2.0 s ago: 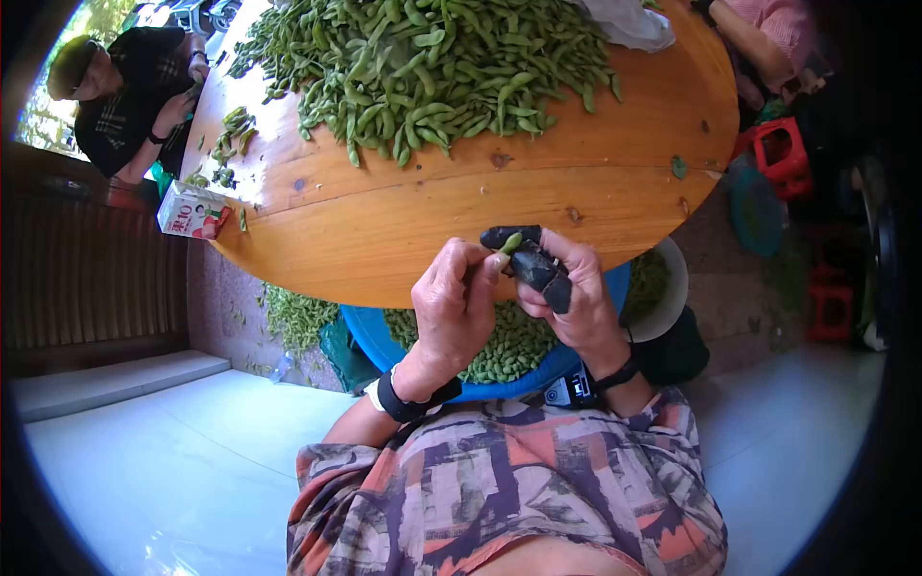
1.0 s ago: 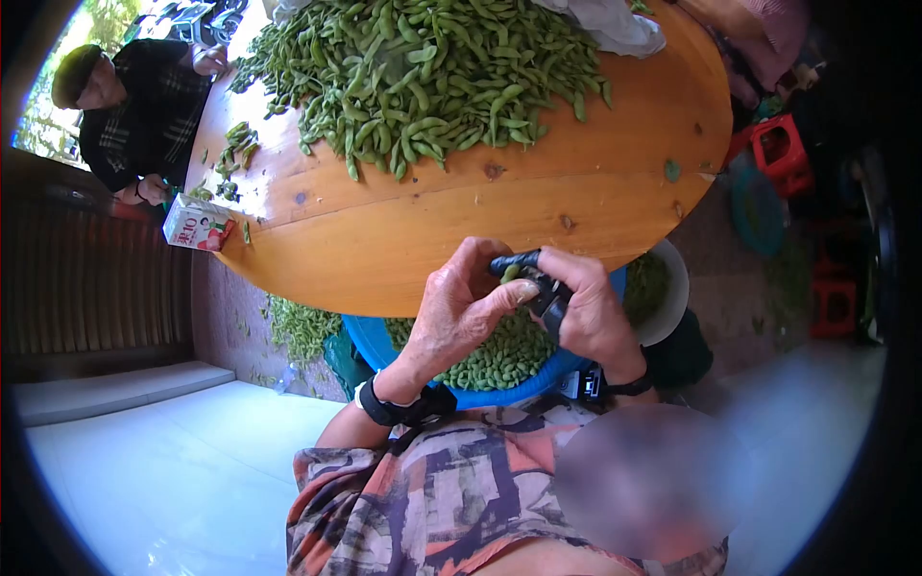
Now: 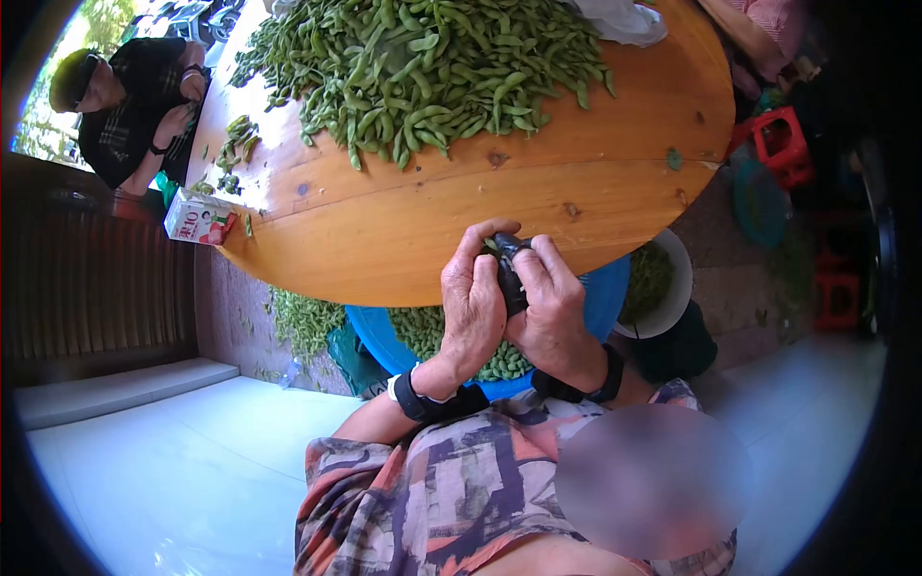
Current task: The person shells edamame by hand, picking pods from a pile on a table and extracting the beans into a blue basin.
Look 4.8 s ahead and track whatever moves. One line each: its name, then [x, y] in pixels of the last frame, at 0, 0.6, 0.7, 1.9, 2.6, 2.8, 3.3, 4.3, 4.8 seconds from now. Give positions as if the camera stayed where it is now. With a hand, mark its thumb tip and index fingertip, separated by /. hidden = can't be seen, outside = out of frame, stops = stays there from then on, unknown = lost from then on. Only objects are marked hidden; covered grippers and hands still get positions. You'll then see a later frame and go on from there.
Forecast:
green edamame pod: [491, 246] [654, 278] [679, 286] hidden hidden hidden hidden hidden hidden
green edamame pod: hidden hidden hidden [508, 226] [512, 245] [509, 245] [506, 259] hidden hidden
green edamame pod: hidden hidden hidden hidden hidden hidden hidden [516, 228] [521, 249]
left hand: [490, 253]/[513, 231] [521, 363]/[544, 350] [476, 308]/[496, 297] [499, 245]/[499, 241] [502, 251]/[513, 269] [507, 250]/[520, 264] [500, 266]/[517, 277] [505, 239]/[508, 234] [511, 250]/[510, 256]
right hand: [505, 294]/[509, 259] [675, 303]/[661, 270] [713, 300]/[703, 260] [536, 247]/[513, 234] [535, 273]/[526, 260] [536, 273]/[529, 242] [539, 287]/[525, 247] [540, 248]/[517, 213] [548, 255]/[525, 242]

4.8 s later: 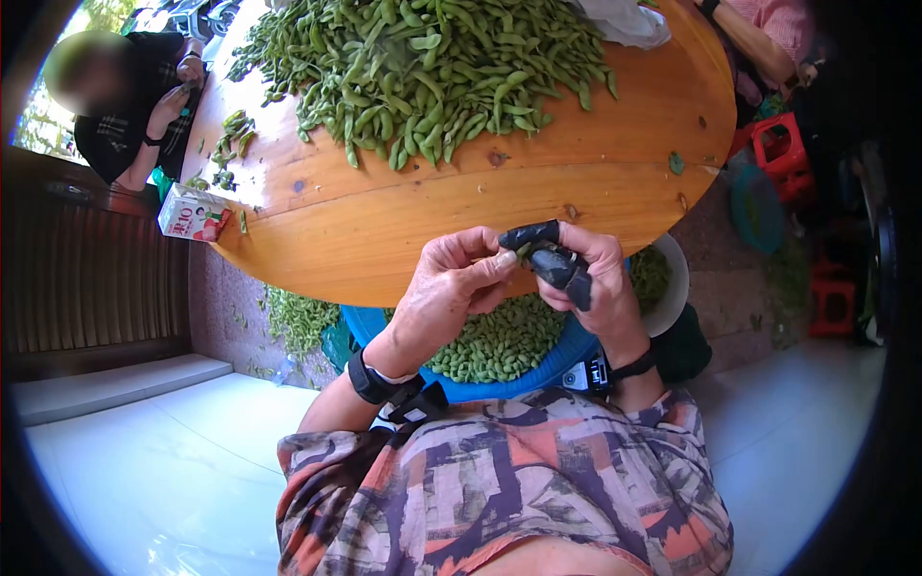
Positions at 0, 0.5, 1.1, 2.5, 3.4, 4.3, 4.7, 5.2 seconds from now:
green edamame pod: [520, 252] [535, 242] [525, 250] [500, 252] hidden hidden hidden hidden
green edamame pod: hidden hidden hidden hidden hidden [465, 155] [518, 219] [522, 219]
left hand: [509, 253]/[509, 259] [533, 251]/[526, 253] [518, 253]/[515, 244] [501, 252]/[508, 250] [583, 314]/[607, 301] [459, 177]/[450, 166] [501, 243]/[499, 231] [501, 241]/[499, 233]
right hand: [548, 258]/[524, 245] [552, 269]/[542, 226] [545, 260]/[536, 251] [530, 262]/[516, 239] [739, 293]/[740, 267] [624, 242]/[603, 197] [548, 226]/[527, 223] [556, 224]/[524, 225]

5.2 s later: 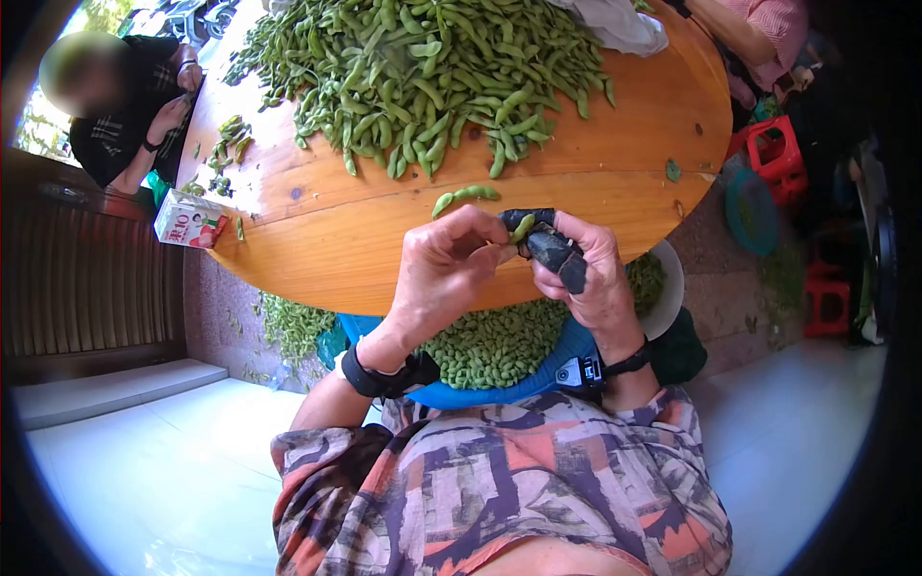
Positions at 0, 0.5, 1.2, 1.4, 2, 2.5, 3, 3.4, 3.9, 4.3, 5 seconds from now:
green edamame pod: [521, 229] [529, 230] [504, 221] [508, 226] [529, 214] [523, 227] [701, 248] hidden hidden hidden hidden
green edamame pod: [478, 192] [478, 192] [478, 192] [478, 192] [478, 192] [478, 192] [478, 192] [484, 176] [546, 234] [552, 257] [538, 252]
left hand: [501, 250]/[499, 243] [539, 239]/[530, 225] [504, 221]/[523, 212] [507, 230]/[527, 216] [526, 224]/[537, 215] [513, 229]/[526, 234] [526, 321]/[539, 314] [469, 180]/[472, 165] [529, 247]/[530, 249] [528, 261]/[543, 260] [518, 249]/[524, 268]
right hand: [556, 234]/[523, 235] [547, 256]/[535, 241] [519, 277]/[524, 244] [520, 276]/[526, 245] [547, 245]/[550, 225] [541, 241]/[531, 232] [717, 268]/[708, 251] [675, 277]/[666, 237] [571, 245]/[543, 242] [577, 266]/[551, 260] [562, 277]/[549, 271]

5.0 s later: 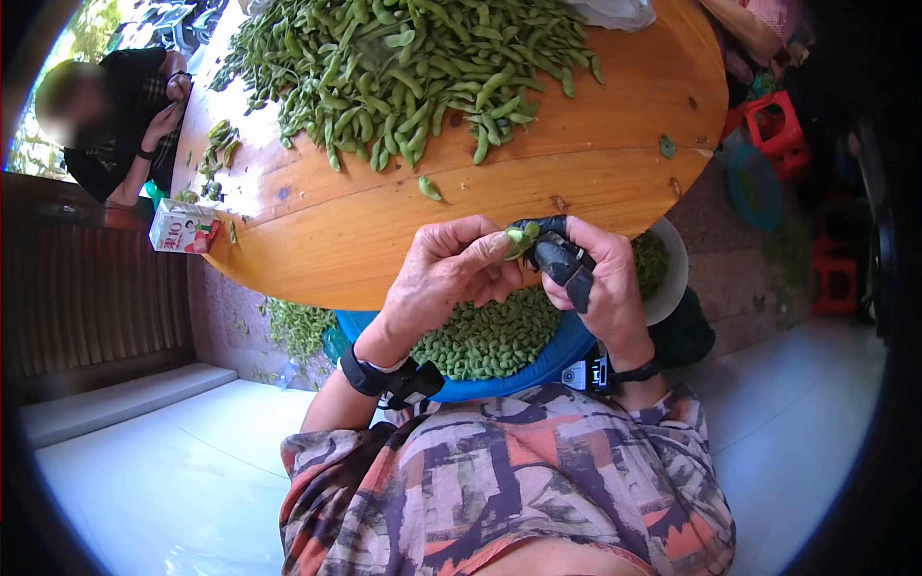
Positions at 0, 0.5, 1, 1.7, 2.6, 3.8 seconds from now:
green edamame pod: [521, 238] [502, 245] [678, 254] hidden hidden hidden
green edamame pod: [429, 189] [429, 189] [429, 189] [507, 231] [514, 250] hidden
left hand: [502, 235]/[510, 254] [508, 262]/[523, 259] [477, 287]/[499, 278] [494, 240]/[488, 228] [496, 256]/[498, 228] [335, 157]/[327, 160]
right hand: [551, 262]/[537, 257] [525, 283]/[516, 239] [696, 265]/[686, 246] [532, 250]/[498, 234] [525, 279]/[516, 263] [744, 269]/[743, 231]

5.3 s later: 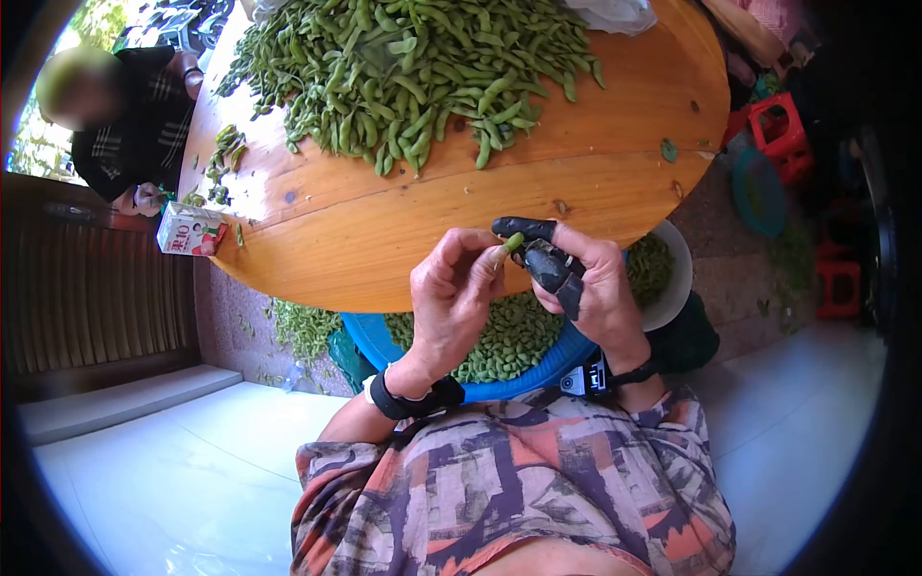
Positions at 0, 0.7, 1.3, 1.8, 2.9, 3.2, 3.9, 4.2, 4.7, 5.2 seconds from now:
green edamame pod: [511, 243] [513, 253] [507, 250] [486, 255] hidden hidden hidden hidden hidden hidden
green edamame pod: hidden hidden hidden hidden hidden hidden [518, 246] [519, 238] [509, 239] [499, 289]
left hand: [496, 250]/[500, 250] [506, 270]/[497, 262] [492, 240]/[504, 275] [489, 257]/[506, 262] [482, 108]/[480, 98] [468, 153]/[465, 144] [494, 249]/[500, 217] [525, 250]/[523, 223] [507, 254]/[507, 237] [496, 269]/[485, 270]
right hand: [542, 260]/[512, 232] [537, 272]/[518, 247] [534, 270]/[525, 243] [505, 291]/[507, 256] [704, 244]/[699, 213] [589, 225]/[567, 202] [563, 233]/[523, 244] [547, 269]/[536, 244] [540, 271]/[528, 249] [545, 283]/[530, 271]

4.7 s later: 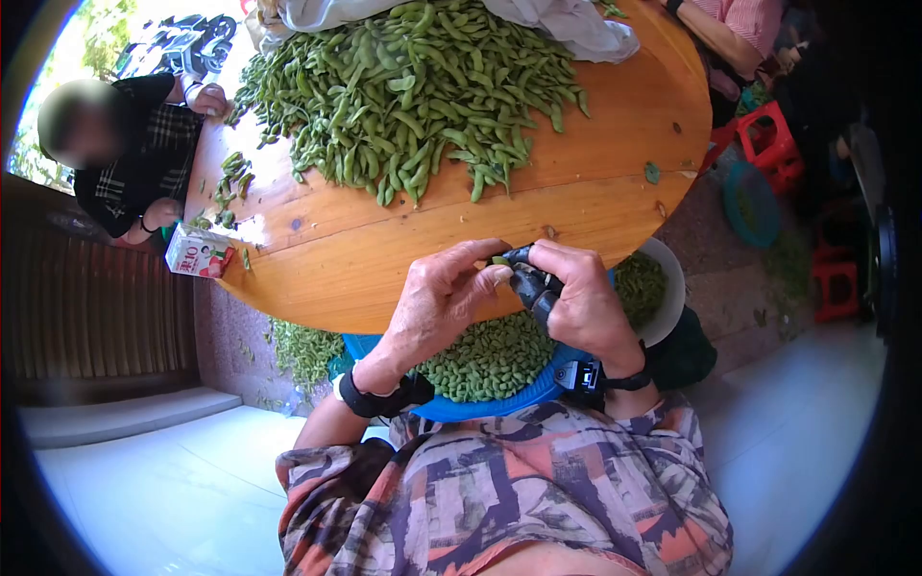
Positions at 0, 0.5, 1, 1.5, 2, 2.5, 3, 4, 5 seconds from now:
green edamame pod: [501, 262] [493, 308] [497, 266] [492, 275] [568, 295] hidden hidden hidden hidden
pile of green edamame pods: [411, 95] [411, 95] [411, 95] [411, 95] [411, 95] [411, 95] [420, 86] [398, 97] [392, 112]
left hand: [500, 276]/[499, 260] [489, 289]/[479, 291] [499, 282]/[502, 264] [481, 278]/[504, 265] [511, 331]/[528, 335] [341, 141]/[339, 105] [387, 37]/[347, 10] [450, 176]/[461, 137] [430, 227]/[434, 209]
right hand: [530, 290]/[519, 270] [535, 302]/[521, 291] [535, 294]/[525, 277] [517, 298]/[509, 276] [595, 303]/[579, 303] [660, 164]/[645, 133] [537, 44]/[530, 25] [529, 128]/[490, 100] [578, 227]/[553, 199]

